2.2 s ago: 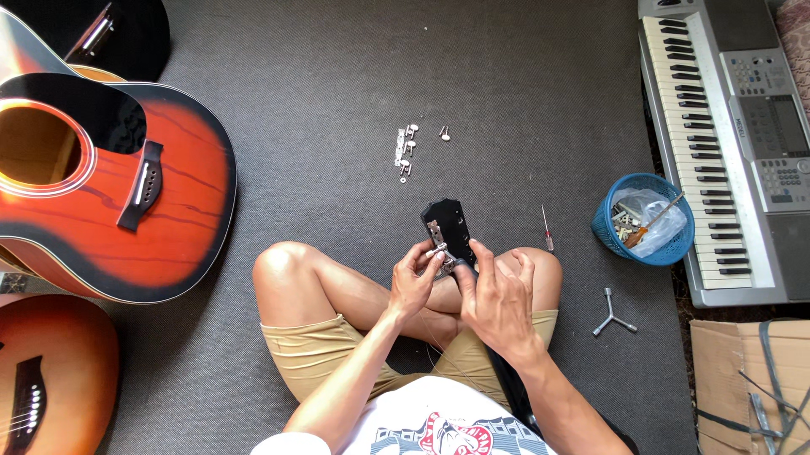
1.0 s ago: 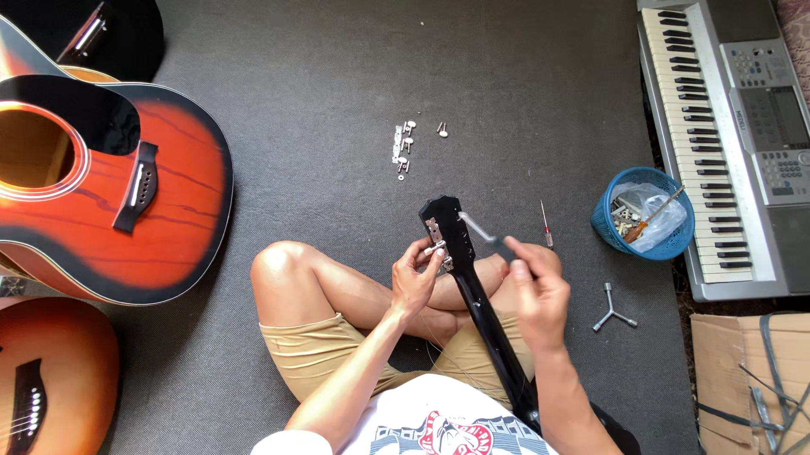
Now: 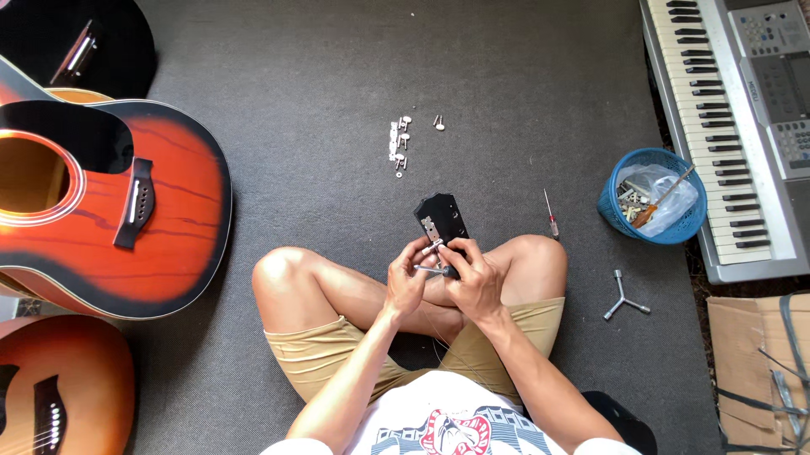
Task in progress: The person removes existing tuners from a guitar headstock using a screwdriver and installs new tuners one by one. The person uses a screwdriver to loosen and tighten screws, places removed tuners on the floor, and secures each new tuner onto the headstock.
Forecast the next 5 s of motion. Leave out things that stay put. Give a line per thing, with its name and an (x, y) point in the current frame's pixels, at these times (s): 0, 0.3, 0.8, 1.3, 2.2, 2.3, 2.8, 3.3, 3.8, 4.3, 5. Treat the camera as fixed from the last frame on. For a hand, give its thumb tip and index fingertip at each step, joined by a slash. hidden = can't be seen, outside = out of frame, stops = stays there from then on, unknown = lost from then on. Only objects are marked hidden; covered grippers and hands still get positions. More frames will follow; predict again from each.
black-handled screwdriver: (442, 270) (438, 268) (441, 270) (453, 279) (545, 222) (543, 219) (543, 216) (542, 218) (541, 219) (525, 190) (434, 126)
tuning peg with white knob: (430, 248) (428, 249) (424, 248) (429, 261) (436, 152) (438, 148) (439, 136) stops
left hand: (434, 258)/(432, 239) (415, 248)/(421, 237) (428, 253)/(418, 239) (434, 261)/(422, 248) (439, 152)/(427, 152) (442, 149)/(432, 147) (437, 136)/(433, 138) (433, 119)/(427, 124) (446, 135)/(440, 130) (402, 189)/(377, 185) (395, 188)/(374, 179)
right hand: (441, 255)/(440, 252) (440, 254)/(438, 252) (442, 253)/(438, 254) (450, 261)/(448, 262) (541, 214)/(542, 214) (540, 212)/(540, 212) (540, 208)/(537, 208) (538, 211)/(538, 211) (536, 213)/(536, 213) (516, 185)/(518, 186) (440, 132)/(439, 132)

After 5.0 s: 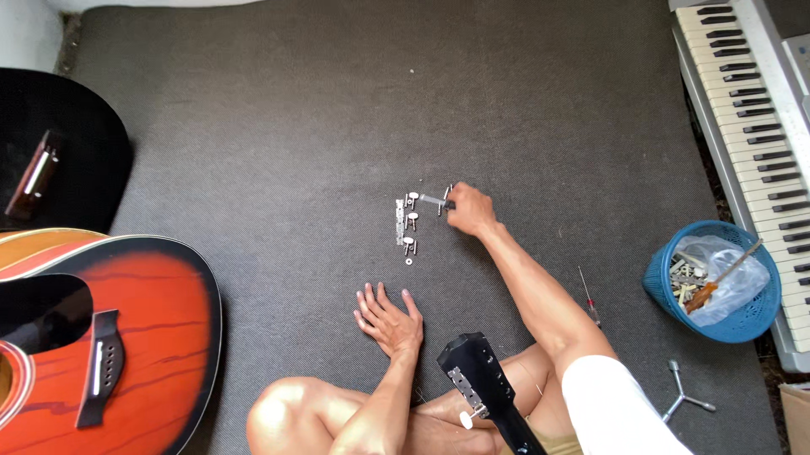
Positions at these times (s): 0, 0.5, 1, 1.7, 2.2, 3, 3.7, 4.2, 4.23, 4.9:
black-handled screwdriver: (444, 203) (443, 191) (465, 179) (594, 340) outside outside outside outside outside outside
tuning peg with white knob: (470, 417) (470, 417) (470, 417) (470, 417) (467, 420) (468, 409) (468, 411) (467, 400) stops
left hand: (404, 292)/(380, 284) (404, 292)/(379, 285) (404, 292)/(378, 284) (408, 307)/(384, 292) (459, 429)/(463, 400) (478, 420)/(471, 400) (478, 422)/(470, 401) (474, 409)/(469, 388) stops
right hand: (451, 211)/(450, 210) (435, 209)/(445, 205) (459, 190)/(462, 194) (609, 352)/(607, 336) outside outside outside outside outside outside

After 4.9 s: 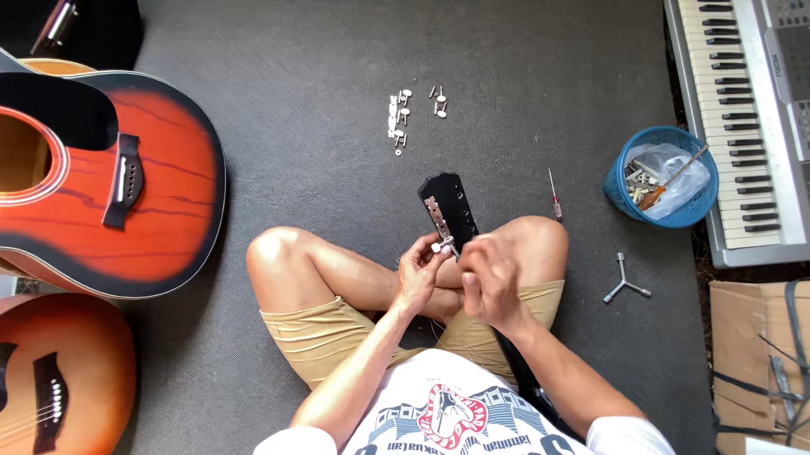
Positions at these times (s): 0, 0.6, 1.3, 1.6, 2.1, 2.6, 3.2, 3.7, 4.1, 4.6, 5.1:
right hand: (472, 278)/(464, 272) (457, 267)/(468, 259) (463, 270)/(460, 248) (457, 274)/(453, 252) (454, 275)/(457, 247) (463, 269)/(462, 245) (466, 271)/(465, 247) (461, 277)/(458, 259) stops

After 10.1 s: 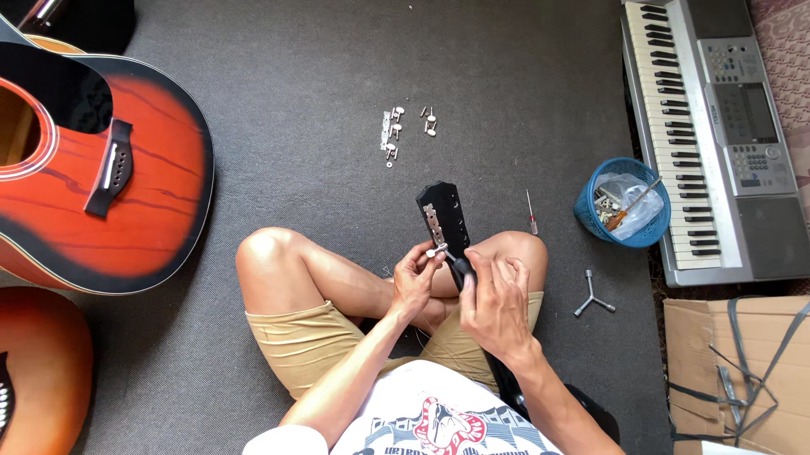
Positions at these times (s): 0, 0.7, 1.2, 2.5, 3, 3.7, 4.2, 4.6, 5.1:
black-handled screwdriver: (459, 265) (460, 267) (464, 268) (467, 253) (456, 257) (462, 252) (486, 249) (540, 226) (550, 213)
tuning peg with white knob: (434, 252) (433, 251) (434, 252) (432, 252) (429, 254) (430, 256) (433, 256) (420, 256) (423, 172)
left hand: (442, 255)/(438, 240) (442, 255)/(438, 240) (442, 255)/(438, 240) (439, 256)/(435, 242) (428, 254)/(431, 241) (423, 252)/(418, 246) (428, 252)/(423, 245) (418, 253)/(412, 247) (422, 169)/(413, 168)
right hand: (465, 275)/(463, 251) (462, 283)/(468, 242) (455, 276)/(480, 234) (447, 251)/(450, 245) (452, 253)/(453, 245) (450, 254)/(452, 249) (461, 258)/(465, 251) (514, 230)/(518, 227) (537, 211)/(540, 211)

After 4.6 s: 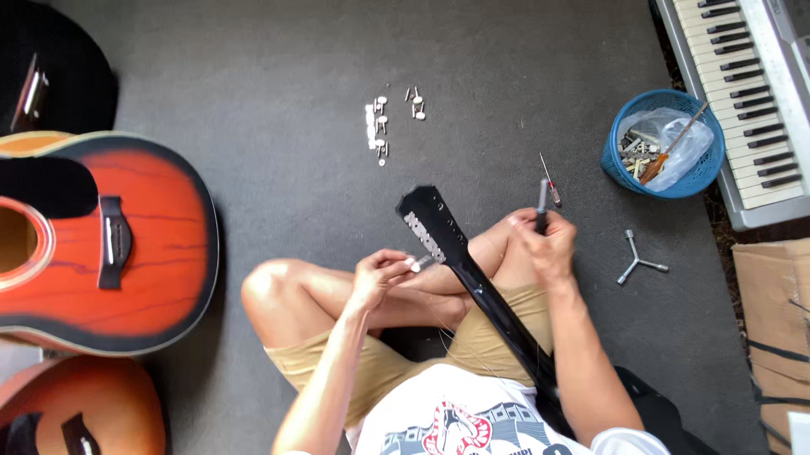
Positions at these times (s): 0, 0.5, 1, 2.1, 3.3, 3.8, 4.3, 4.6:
black-handled screwdriver: (542, 211) (557, 188) (548, 180) (544, 182) (416, 115) (486, 119) (554, 247) (548, 236)
tuning peg with white knob: (418, 265) (415, 167) (423, 132) stops
left hand: (413, 263)/(407, 257) (412, 164)/(403, 164) (419, 132)/(412, 131) (401, 134)/(399, 143) (383, 191)/(347, 192) (384, 191)/(349, 191) (404, 238)/(409, 227) (431, 251)/(423, 238)
right hand: (512, 221)/(516, 216) (542, 188)/(545, 188) (536, 180)/(540, 182) (538, 183)/(539, 187) (417, 125)/(422, 127) (487, 121)/(478, 122) (546, 251)/(554, 236) (546, 245)/(551, 232)

